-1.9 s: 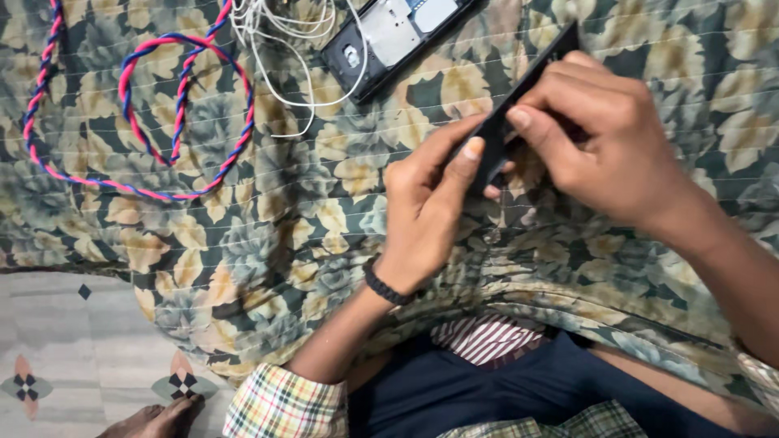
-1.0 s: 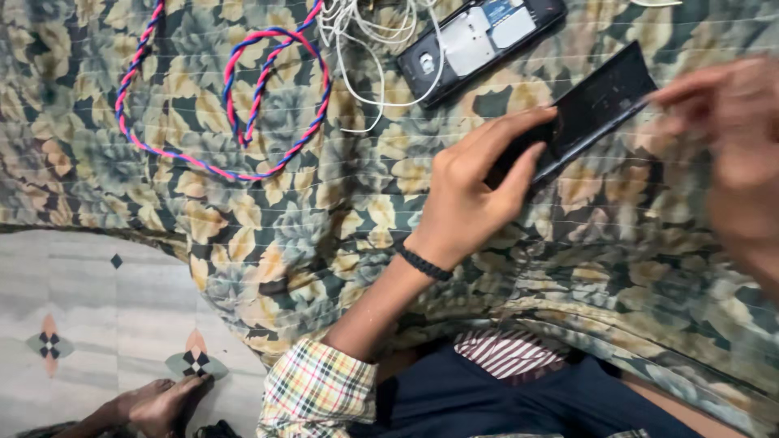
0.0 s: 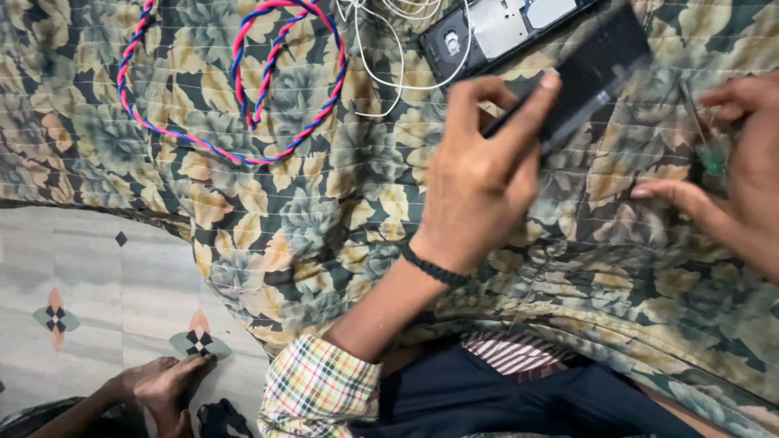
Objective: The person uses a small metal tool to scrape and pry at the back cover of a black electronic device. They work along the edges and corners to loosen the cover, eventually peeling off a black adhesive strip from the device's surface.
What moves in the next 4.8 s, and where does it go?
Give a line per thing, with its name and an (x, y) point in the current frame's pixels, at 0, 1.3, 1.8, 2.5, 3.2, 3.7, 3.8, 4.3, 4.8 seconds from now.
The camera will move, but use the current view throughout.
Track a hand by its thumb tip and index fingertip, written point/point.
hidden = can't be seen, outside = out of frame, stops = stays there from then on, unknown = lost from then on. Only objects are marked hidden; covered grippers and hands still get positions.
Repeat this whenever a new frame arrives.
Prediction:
black phone back cover: (575, 88) (591, 128) (570, 123) (570, 122) (571, 127) stops
small green-handled screwdriver: (699, 128) (646, 183) (641, 161) (618, 163) (595, 167) (598, 169) (616, 162) (627, 162) (769, 56)
left hand: (530, 133)/(551, 79) (585, 145)/(575, 57) (563, 138)/(573, 82) (558, 131)/(555, 101) (558, 126)/(544, 86) (554, 127)/(540, 90) (557, 126)/(536, 104) (553, 132)/(543, 121) (577, 167)/(551, 130)
right hand: (660, 178)/(712, 101) (652, 199)/(658, 181) (649, 190)/(661, 162) (623, 175)/(624, 163) (599, 185)/(600, 166) (603, 183)/(604, 171) (610, 178)/(623, 166) (625, 180)/(640, 167) (769, 94)/(765, 53)

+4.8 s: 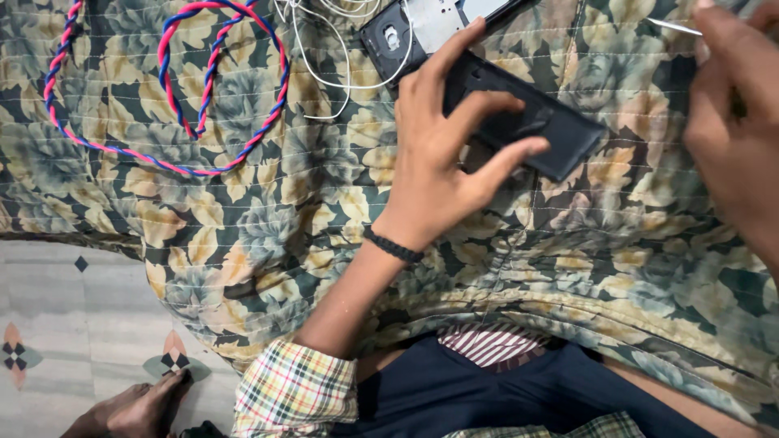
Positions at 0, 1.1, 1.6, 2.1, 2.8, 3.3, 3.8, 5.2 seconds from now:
black phone back cover: (523, 116) (517, 134) (527, 147) (526, 144) (517, 139) (519, 124) (537, 128) (554, 121)
small green-handled screwdriver: (700, 33) (636, 65) (636, 65) (636, 65) (636, 65) (636, 65) hidden (609, 157)
left hand: (533, 151)/(505, 116) (555, 182)/(525, 73) (552, 219)/(531, 64) (508, 174)/(514, 57) (531, 193)/(517, 60) (523, 165)/(511, 91) (552, 180)/(524, 74) (547, 165)/(524, 50)
right hand: (706, 70)/(699, 30) (544, 134)/(556, 122) (555, 139)/(562, 121) (551, 176)/(544, 132) (517, 171)/(531, 152) (529, 142)/(547, 133) (628, 104)/(603, 107) (606, 177)/(613, 162)

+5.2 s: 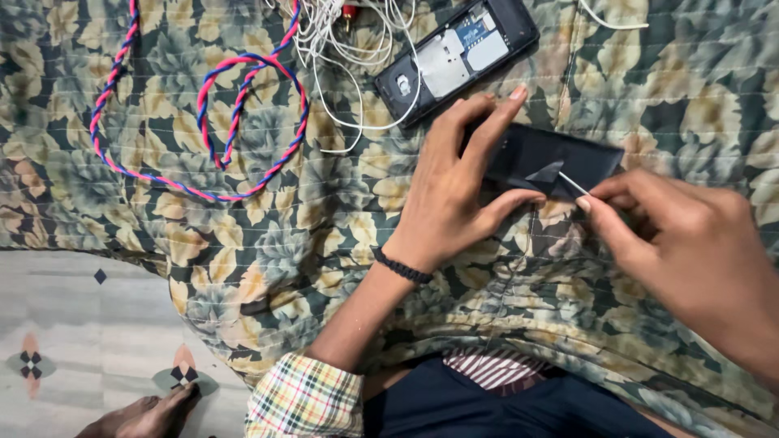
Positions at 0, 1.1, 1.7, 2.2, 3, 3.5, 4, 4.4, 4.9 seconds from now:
black phone back cover: (543, 162) (527, 160) (526, 158) (525, 156) (534, 154) (534, 152) (530, 151) (524, 149) (518, 151)
small green-handled screwdriver: (588, 196) (565, 170) (550, 178) (539, 184) (567, 173) (535, 174) (536, 174) (560, 159) (592, 139)
left hand: (540, 201)/(514, 101) (533, 194)/(511, 124) (532, 191)/(511, 126) (526, 192)/(513, 122) (536, 195)/(515, 112) (527, 191)/(514, 118) (528, 197)/(509, 117) (526, 199)/(511, 121) (519, 198)/(512, 120)
right hand: (595, 213)/(602, 199) (606, 169)/(604, 175) (569, 176)/(568, 170) (546, 160)/(557, 158) (587, 185)/(591, 174) (550, 180)/(558, 175) (541, 160)/(564, 172) (537, 157)/(561, 161) (538, 166)/(548, 158)

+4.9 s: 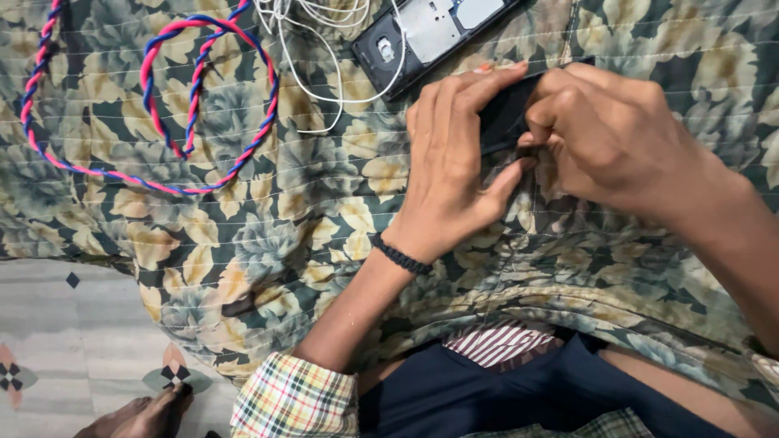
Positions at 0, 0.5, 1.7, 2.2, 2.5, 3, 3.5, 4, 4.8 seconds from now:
black phone back cover: (515, 112) (546, 106) (534, 118) (527, 115) (545, 115) (550, 108) (544, 104) stops
small green-handled screwdriver: (599, 94) (635, 66) outside outside outside outside (644, 112) (585, 144) (566, 154)
left hand: (516, 166)/(508, 76) (544, 148)/(510, 70) (535, 149)/(515, 81) (540, 142)/(516, 87) (544, 150)/(516, 79) (545, 152)/(530, 83) (545, 144)/(520, 73) (547, 145)/(516, 70) (536, 142)/(509, 76)
right hand: (536, 128)/(550, 118) (677, 77)/(664, 59) (567, 96)/(557, 99) (566, 80)/(548, 80) (614, 96)/(596, 68) (694, 42)/outside (633, 121)/(650, 109) (573, 149)/(605, 147) (552, 155)/(577, 156)

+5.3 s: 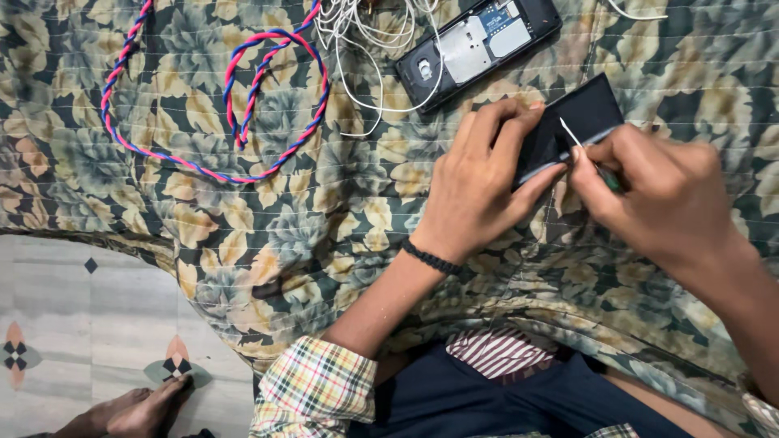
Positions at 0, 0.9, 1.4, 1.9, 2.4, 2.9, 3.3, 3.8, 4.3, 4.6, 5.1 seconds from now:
black phone back cover: (556, 136) (556, 143) (554, 140) (553, 144) (563, 161) (525, 137) (528, 125) (537, 131) (546, 130) (553, 131) (558, 164)
small green-handled screwdriver: (587, 152) (595, 163) (582, 141) (621, 132) (703, 95) outside stops
left hand: (554, 168)/(535, 104) (547, 178)/(540, 110) (548, 177)/(538, 108) (555, 179)/(534, 111) (571, 174)/(557, 126) (516, 169)/(540, 135) (534, 161)/(543, 123) (536, 169)/(544, 142) (556, 169)/(546, 142) (583, 235)/(556, 79) (595, 284)/(539, 90)
right hand: (579, 163)/(605, 166) (584, 165)/(604, 166) (569, 134)/(598, 156) (619, 137)/(640, 132) (748, 82)/(772, 60) (574, 202)/(592, 107) (530, 208)/(596, 178) (561, 189)/(586, 143) (573, 156)/(579, 153) (582, 131)/(589, 135) (569, 196)/(573, 182)

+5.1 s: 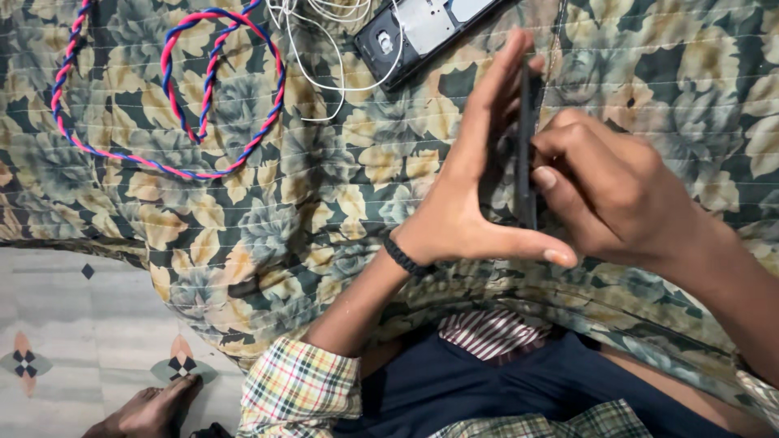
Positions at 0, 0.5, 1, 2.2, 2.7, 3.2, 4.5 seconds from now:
black phone back cover: (526, 140) (535, 152) (483, 125) (482, 133) (481, 142) (482, 153) (515, 155)
left hand: (568, 266)/(499, 61) (560, 226)/(548, 97) (464, 67)/(508, 105) (437, 35)/(525, 70) (475, 24)/(493, 97) (486, 37)/(517, 104) (529, 195)/(565, 117)
right hand: (540, 173)/(545, 158) (536, 175)/(551, 175) (486, 164)/(481, 199) (502, 184)/(557, 120) (521, 142)/(526, 123) (491, 189)/(524, 160) (516, 182)/(510, 204)

